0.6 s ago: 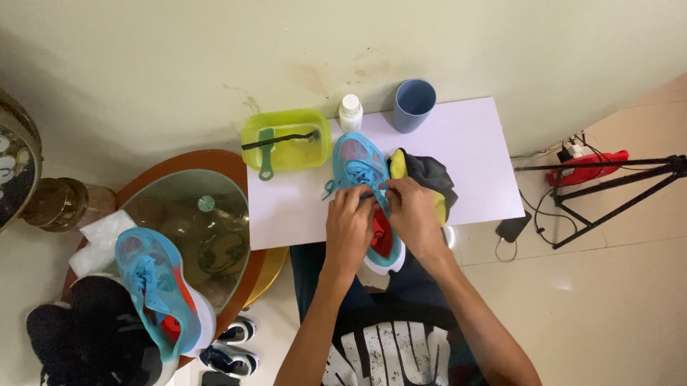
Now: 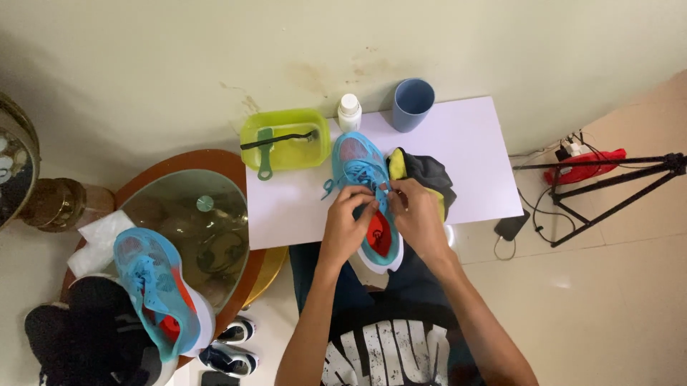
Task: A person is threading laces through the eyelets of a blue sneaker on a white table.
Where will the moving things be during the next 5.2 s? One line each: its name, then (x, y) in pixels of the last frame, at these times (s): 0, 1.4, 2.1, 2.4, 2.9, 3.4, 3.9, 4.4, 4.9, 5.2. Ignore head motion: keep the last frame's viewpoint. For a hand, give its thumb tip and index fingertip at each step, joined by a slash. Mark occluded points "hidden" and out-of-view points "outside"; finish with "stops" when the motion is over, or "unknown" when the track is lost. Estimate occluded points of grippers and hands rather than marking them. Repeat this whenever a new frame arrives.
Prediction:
blue shoelace: (365, 180) (363, 183) (363, 183) (363, 179) (365, 180) (365, 181) (365, 183) (364, 184) (359, 196) (363, 187)
left hand: (377, 200)/(379, 205) (375, 199)/(373, 206) (378, 205)/(380, 207) (373, 201)/(377, 195) (376, 198)/(378, 195) (376, 198)/(379, 195) (381, 201)/(381, 200) (374, 204)/(375, 204) (313, 188)/(317, 188) (357, 200)/(362, 201)
right hand: (391, 192)/(388, 186) (387, 194)/(383, 185) (388, 201)/(384, 187) (382, 195)/(381, 184) (375, 201)/(384, 176) (387, 205)/(396, 179) (385, 203)/(390, 177) (396, 200)/(400, 171) (395, 200)/(397, 173) (389, 200)/(385, 182)

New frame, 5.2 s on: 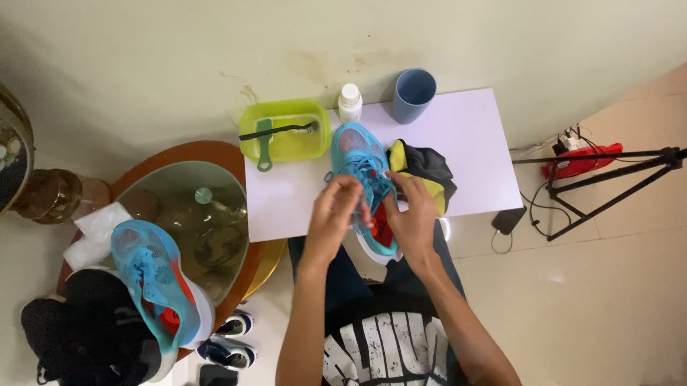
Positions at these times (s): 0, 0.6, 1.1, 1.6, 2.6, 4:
blue shoelace: (365, 177) (360, 172) (354, 164) (353, 169) (379, 161) (364, 173)
left hand: (359, 190)/(364, 191) (361, 193)/(368, 190) (346, 179)/(334, 154) (357, 177)/(357, 171) (341, 189)/(341, 188) (361, 189)/(357, 193)
right hand: (390, 190)/(387, 172) (367, 172)/(373, 174) (363, 154)/(360, 148) (369, 150)/(358, 151) (417, 125)/(420, 119) (366, 198)/(363, 191)

